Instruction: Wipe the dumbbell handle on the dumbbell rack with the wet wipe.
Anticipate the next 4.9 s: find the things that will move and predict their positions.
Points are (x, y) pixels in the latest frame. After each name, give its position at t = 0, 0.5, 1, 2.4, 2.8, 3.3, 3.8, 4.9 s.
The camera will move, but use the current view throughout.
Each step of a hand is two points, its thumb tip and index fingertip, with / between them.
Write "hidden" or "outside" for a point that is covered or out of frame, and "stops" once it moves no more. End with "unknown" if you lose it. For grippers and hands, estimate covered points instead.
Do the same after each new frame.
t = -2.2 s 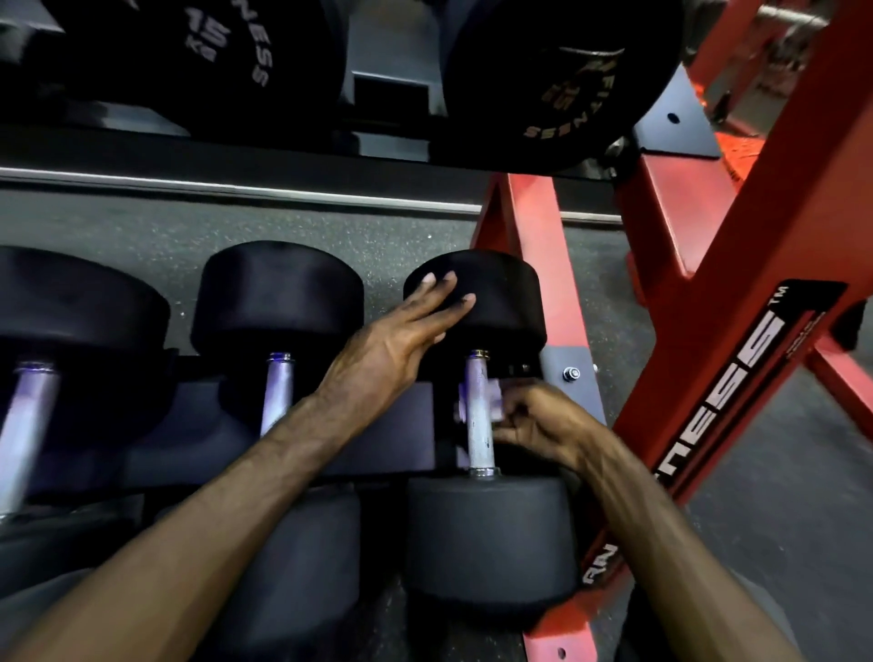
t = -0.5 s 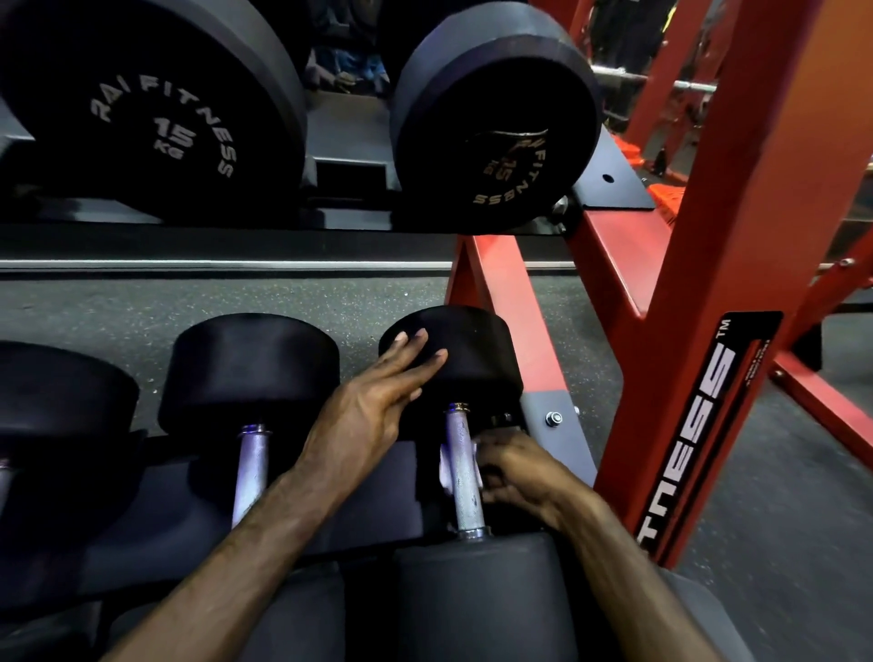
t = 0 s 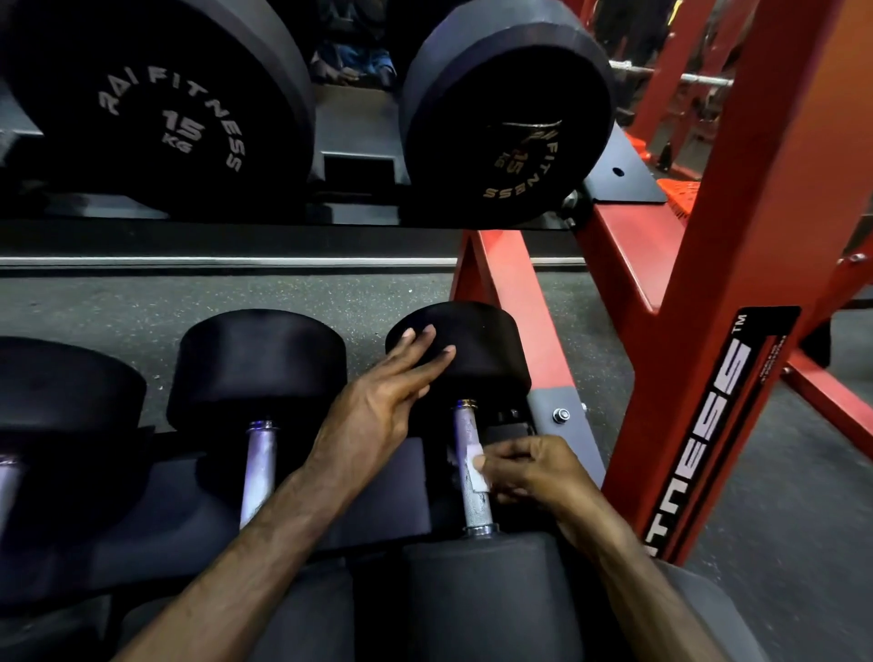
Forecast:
small white wet wipe: (476, 468) (470, 443) (481, 451) (463, 452) (459, 466) (459, 478) (459, 447) (459, 474)
right hand: (476, 463)/(477, 464) (462, 435)/(478, 442) (472, 435)/(457, 441) (446, 449)/(444, 454) (447, 465)/(445, 468) (460, 495)/(449, 487) (446, 441)/(443, 442) (448, 474)/(451, 471)

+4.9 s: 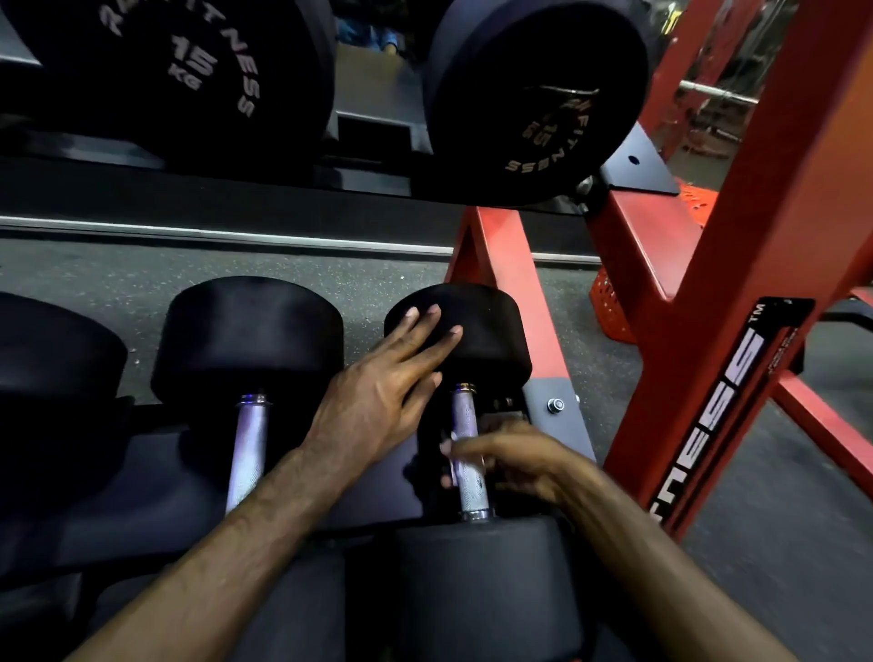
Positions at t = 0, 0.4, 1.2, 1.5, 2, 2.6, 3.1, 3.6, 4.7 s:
small white wet wipe: (456, 457) (454, 441) (460, 434) (462, 465) (466, 459) (470, 404) (459, 389) (459, 395) (475, 410)
left hand: (436, 374)/(454, 326) (436, 374)/(452, 327) (435, 373)/(454, 326) (433, 373)/(452, 326) (435, 373)/(454, 325) (470, 383)/(454, 375) (451, 383)/(442, 390) (453, 376)/(446, 385) (450, 404)/(447, 394)
right hand: (445, 457)/(448, 454) (465, 441)/(470, 440) (459, 428)/(485, 420) (460, 457)/(485, 442) (456, 442)/(492, 445) (476, 410)/(489, 406) (453, 416)/(468, 371) (462, 406)/(451, 377) (488, 427)/(467, 396)

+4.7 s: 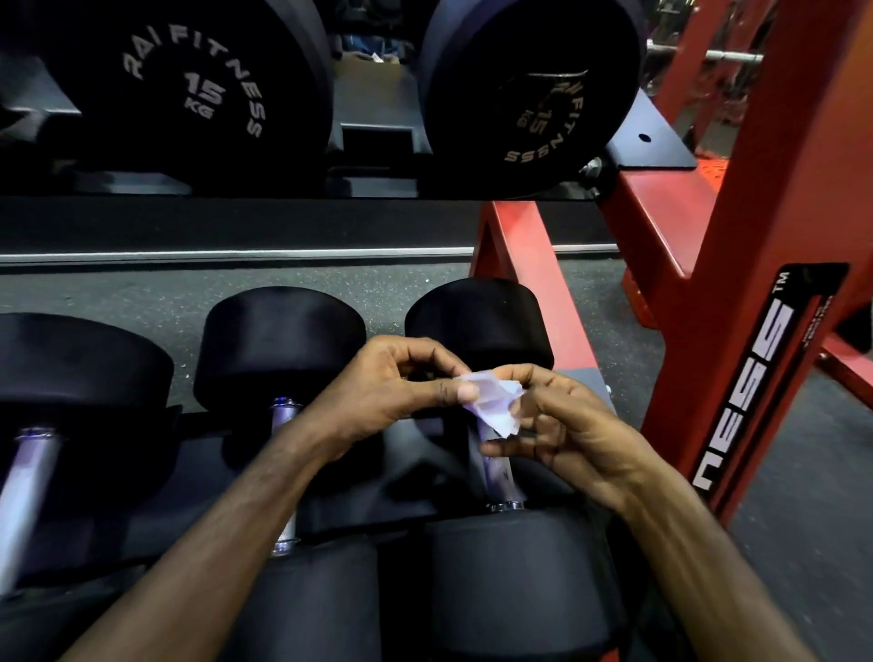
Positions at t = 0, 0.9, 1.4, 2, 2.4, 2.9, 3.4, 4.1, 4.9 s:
small white wet wipe: (492, 401) (447, 389) (401, 406) (304, 478) (290, 477) (302, 459) (303, 498) (296, 494) (286, 500)
left hand: (467, 395)/(464, 386) (434, 347)/(421, 347) (394, 412)/(389, 387) (300, 456)/(295, 453) (264, 464)/(258, 456) (262, 398)/(249, 399) (265, 353)/(272, 310) stops
right hand: (507, 418)/(485, 388) (460, 403)/(474, 359) (410, 420)/(412, 384) (312, 462)/(323, 452) (304, 463)/(310, 460) (296, 452)/(298, 457) (313, 504)/(293, 495) (292, 500)/(291, 491) (294, 502)/(273, 494)

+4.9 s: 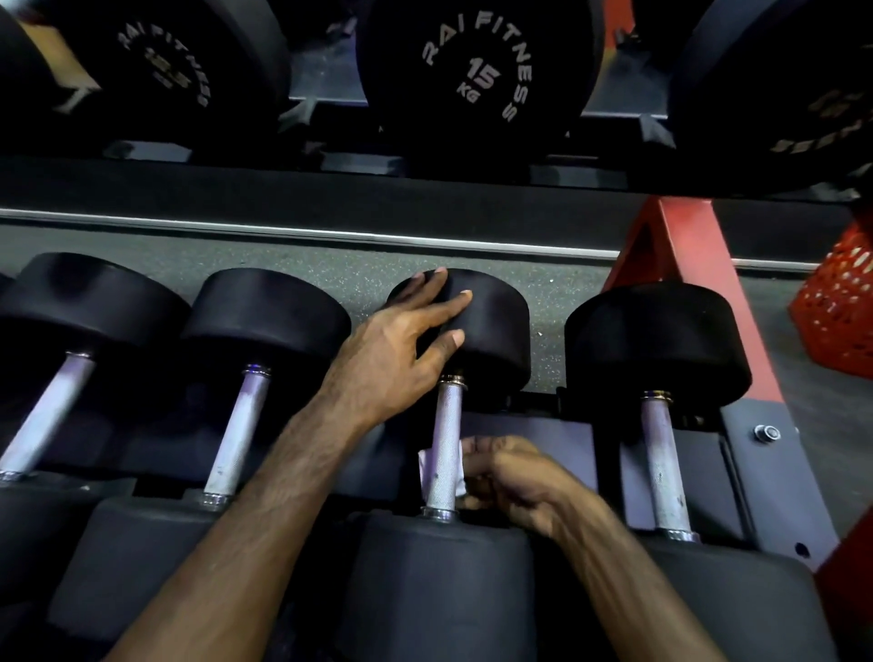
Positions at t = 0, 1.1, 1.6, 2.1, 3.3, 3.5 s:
small white wet wipe: (442, 472) (452, 481) (453, 442) (456, 458) hidden hidden
left hand: (457, 334)/(467, 288) (458, 335)/(467, 290) (459, 334)/(468, 288) (458, 334)/(466, 289) (458, 331)/(459, 282) (457, 332)/(451, 279)
right hand: (450, 475)/(430, 464) (452, 489)/(431, 484) (456, 453)/(444, 441) (459, 459)/(450, 453) (452, 453)/(440, 447) (459, 478)/(425, 460)

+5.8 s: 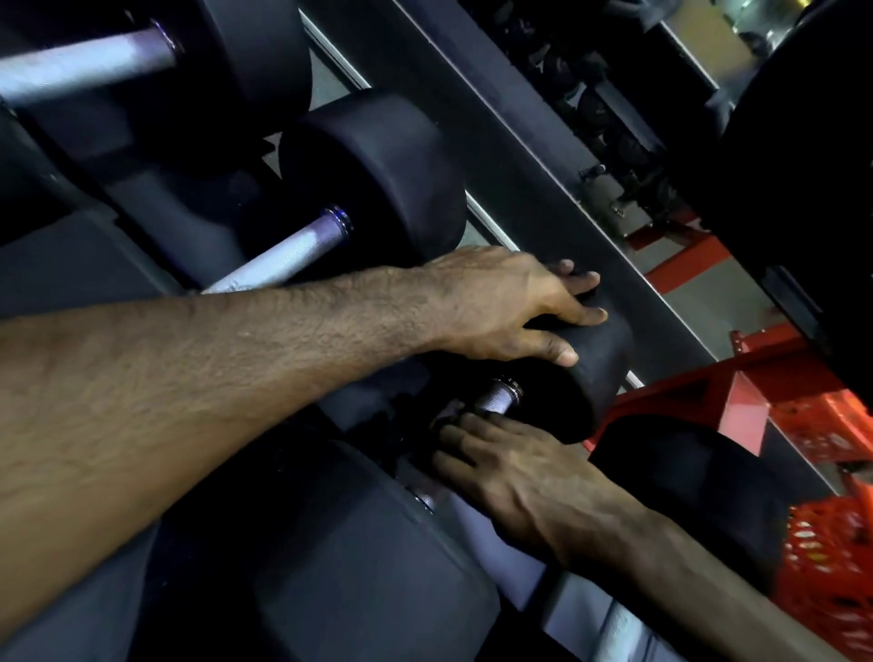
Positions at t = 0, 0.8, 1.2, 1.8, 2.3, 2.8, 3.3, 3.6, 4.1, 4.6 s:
small white wet wipe: hidden hidden hidden (456, 492) (455, 476) (491, 433) (481, 439) (494, 444) (479, 480) (554, 445)

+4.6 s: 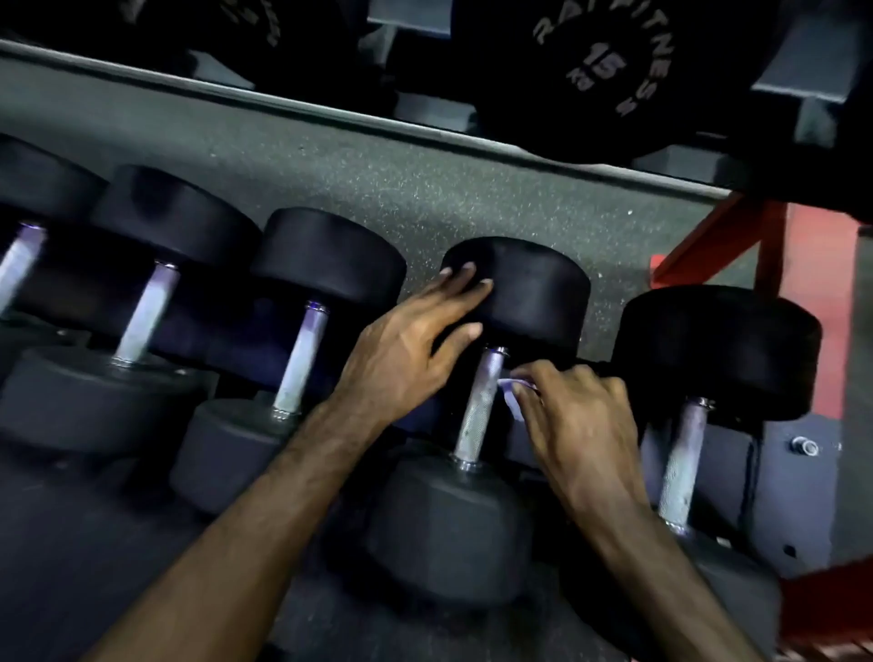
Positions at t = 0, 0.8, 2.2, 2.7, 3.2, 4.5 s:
small white wet wipe: (514, 394) (326, 356) (319, 358) (311, 371) (309, 333) (302, 365)
left hand: (473, 326)/(482, 278) (290, 270)/(325, 225) (276, 275)/(312, 237) stops
right hand: (523, 388)/(526, 388) (332, 346)/(332, 347) (323, 359)/(309, 357) (312, 371)/(305, 366) (307, 340)/(319, 336) (298, 367)/(296, 364)

